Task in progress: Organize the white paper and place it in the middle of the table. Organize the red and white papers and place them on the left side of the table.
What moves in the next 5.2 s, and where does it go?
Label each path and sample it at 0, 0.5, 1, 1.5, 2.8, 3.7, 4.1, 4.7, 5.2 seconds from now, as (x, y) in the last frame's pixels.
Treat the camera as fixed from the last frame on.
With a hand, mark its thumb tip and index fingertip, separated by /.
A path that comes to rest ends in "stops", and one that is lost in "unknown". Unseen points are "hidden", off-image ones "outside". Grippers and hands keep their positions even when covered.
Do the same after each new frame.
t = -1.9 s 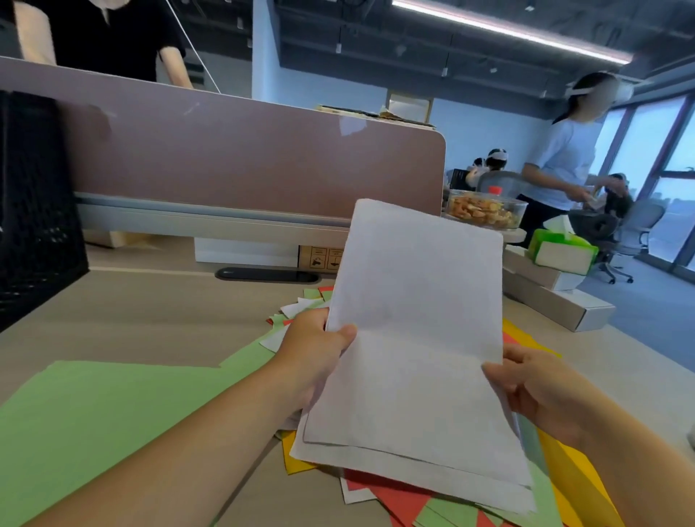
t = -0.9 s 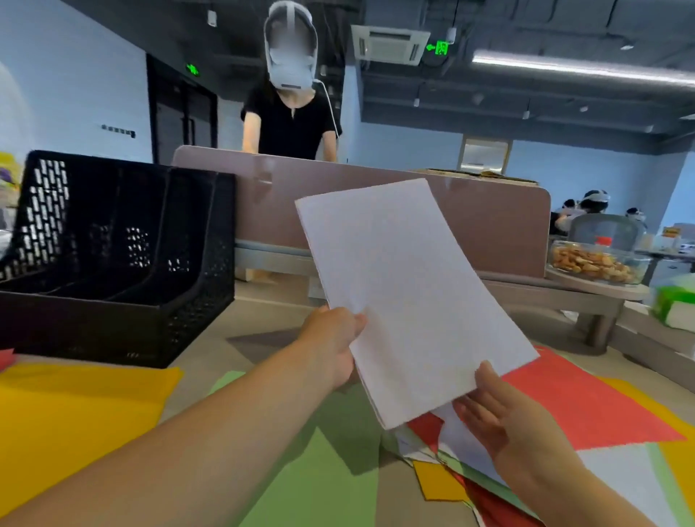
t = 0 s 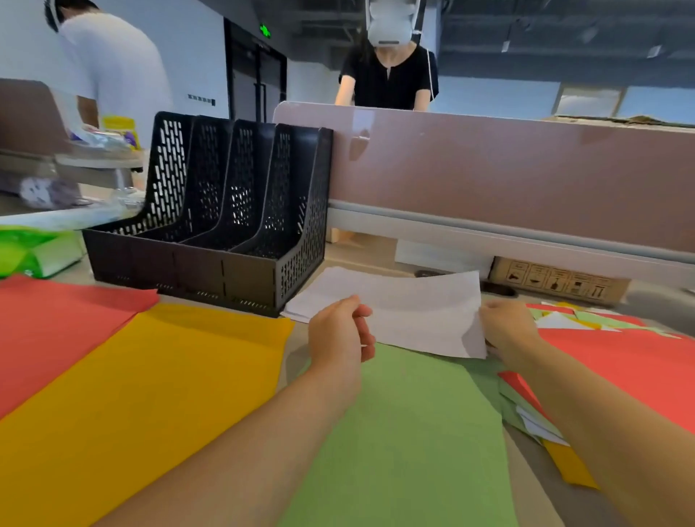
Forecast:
white paper sheets: (396, 312) (362, 310) stops
red paper sheet: (624, 369) (624, 369) outside outside outside outside outside outside outside
white paper sheets: outside outside outside outside outside outside (672, 410) outside (684, 496)
left hand: (357, 300)/(369, 315) (576, 260)/(606, 294) (643, 386)/(612, 350) (660, 395)/(627, 372) (643, 389)/(621, 345) (589, 294)/(652, 327) (588, 359)/(585, 340) (609, 344)/(595, 347) (611, 369)/(601, 349)
right hand: (486, 317)/(472, 325) (542, 368)/(547, 369) outside outside outside outside outside outside outside

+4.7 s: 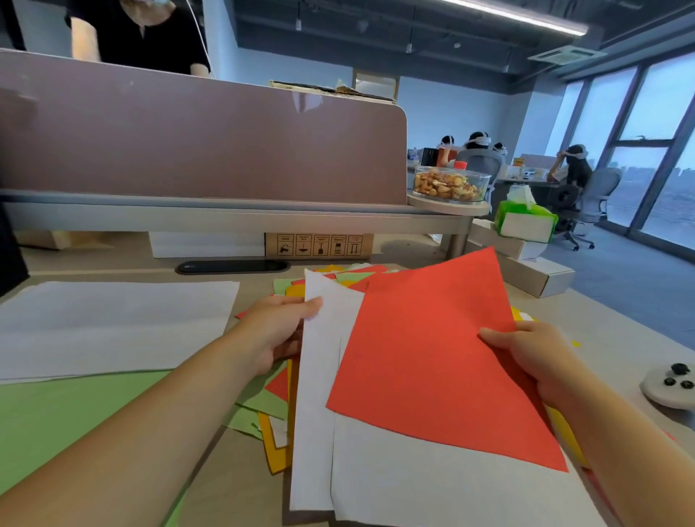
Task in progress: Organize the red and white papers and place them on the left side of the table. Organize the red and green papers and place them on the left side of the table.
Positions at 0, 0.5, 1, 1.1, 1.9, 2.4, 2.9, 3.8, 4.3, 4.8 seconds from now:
red paper sheet: (434, 359) (447, 348) (425, 355) (423, 355) (345, 288) (280, 317) (240, 310) hidden hidden hidden
white paper sheets: (364, 429) (365, 419) (366, 443) (366, 442) (182, 301) (88, 306) (118, 324) stops
left hand: (325, 300)/(320, 305) (330, 322)/(328, 305) (338, 315)/(344, 303) (337, 314)/(342, 301) (78, 305)/(100, 290) (29, 349)/(61, 331) outside/(11, 358) unknown
right hand: (476, 339)/(479, 341) (488, 333)/(487, 327) (465, 329)/(464, 328) (463, 328)/(462, 326) (374, 311)/(372, 297) (303, 341)/(298, 327) (252, 326)/(240, 312) unknown

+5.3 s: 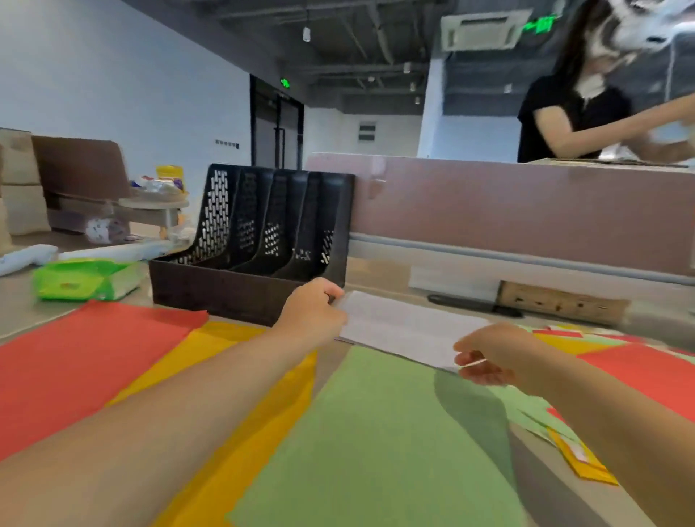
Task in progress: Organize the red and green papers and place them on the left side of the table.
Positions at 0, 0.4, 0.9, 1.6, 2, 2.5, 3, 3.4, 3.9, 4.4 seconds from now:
red paper sheet: (646, 375) (646, 375) outside outside outside outside outside (600, 356) (324, 400) (333, 431)
green paper sheets: outside outside outside (589, 462) (596, 429) (585, 434) (589, 467) (486, 413) (271, 458) (274, 496)
yellow paper sheet: hidden (605, 456) (605, 456) (605, 456) (641, 293) (601, 341) (587, 322) (440, 263) (179, 380) (211, 461)
left hand: (341, 312)/(343, 291) (599, 376)/(583, 355) (618, 362)/(581, 368) (632, 372)/(646, 380) (644, 361)/(637, 358) (634, 367)/(623, 380) (636, 357)/(605, 345) (454, 279)/(468, 280) (203, 371)/(203, 361) (179, 364)/(174, 338)
right hand: (457, 351)/(455, 355) outside outside outside outside outside outside (637, 343)/(627, 337) (370, 381)/(364, 373) (373, 400)/(369, 392)

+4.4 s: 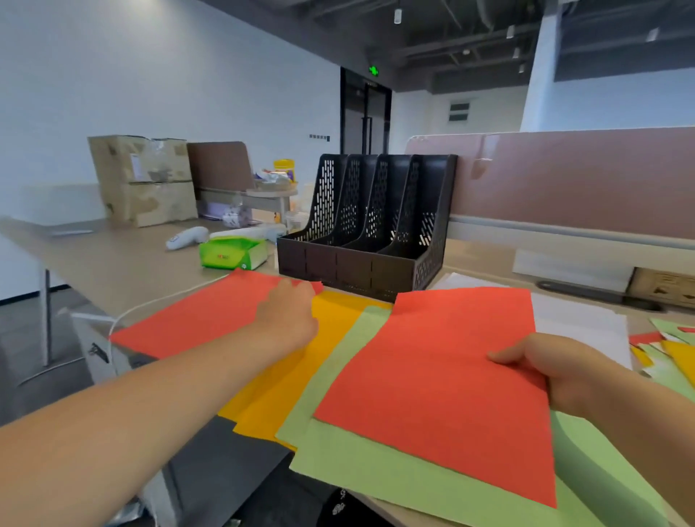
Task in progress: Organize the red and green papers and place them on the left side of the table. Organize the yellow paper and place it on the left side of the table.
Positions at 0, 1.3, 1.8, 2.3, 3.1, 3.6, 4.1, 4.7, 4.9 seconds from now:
red paper sheet: (451, 386) (527, 319) (258, 318) (208, 292) stops
green paper sheets: (380, 446) (517, 363) stops
left hand: (314, 319)/(308, 298) (439, 308)/(438, 316) (196, 325)/(195, 305) (133, 294)/(142, 281) (627, 326)/(647, 325) outside outside outside outside
right hand: (487, 368)/(482, 361) (599, 313)/(577, 305) (342, 317)/(343, 318) (297, 299)/(298, 300) outside outside outside outside outside

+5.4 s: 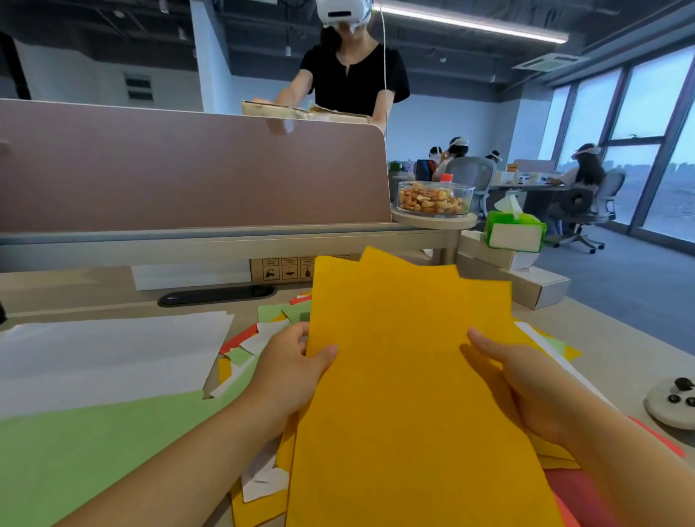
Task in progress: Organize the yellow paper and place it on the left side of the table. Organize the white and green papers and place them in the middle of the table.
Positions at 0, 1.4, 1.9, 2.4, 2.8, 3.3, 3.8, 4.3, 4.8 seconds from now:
stack of yellow paper: (413, 397) (377, 276) (388, 308) (275, 279) outside outside outside outside hidden
left hand: (336, 342)/(335, 326) (303, 214)/(311, 211) (308, 212)/(312, 215) (143, 272)/(177, 281) unknown
right hand: (454, 328)/(461, 346) (473, 211)/(474, 178) (494, 219)/(479, 194) (372, 223)/(356, 230) outside outside outside (436, 346)/(441, 326) (464, 344)/(478, 335)

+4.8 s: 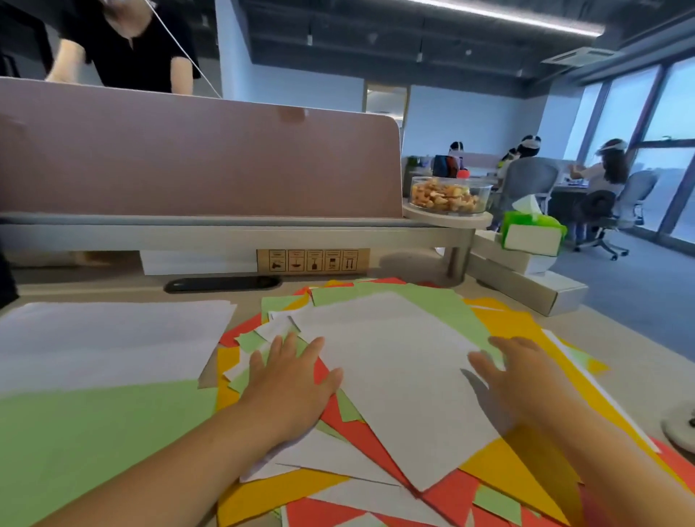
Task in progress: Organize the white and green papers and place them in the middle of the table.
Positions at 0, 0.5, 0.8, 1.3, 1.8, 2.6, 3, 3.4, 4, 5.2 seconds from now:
white paper sheet: (407, 375) (411, 400) (413, 411) (403, 427) (418, 422) (422, 406) (425, 411) (413, 413) (351, 404) outside
green paper sheets: (440, 308) (440, 308) (440, 308) (440, 308) (361, 316) (319, 370) (312, 387) (309, 389) (237, 328) outside
left hand: (338, 362)/(321, 329) (337, 362)/(318, 334) (346, 366)/(329, 340) (344, 362)/(347, 344) (310, 333)/(320, 326) (309, 380)/(322, 332) (315, 354)/(326, 342) (313, 365)/(319, 346) (221, 318)/(242, 302) outside
right hand: (469, 349)/(485, 340) (456, 367)/(459, 344) (480, 336)/(480, 336) (457, 379)/(459, 376) (474, 378)/(472, 374) (472, 368)/(468, 367) (473, 364)/(470, 366) (472, 363)/(467, 364) (419, 336)/(406, 345) (141, 375)/(154, 361)

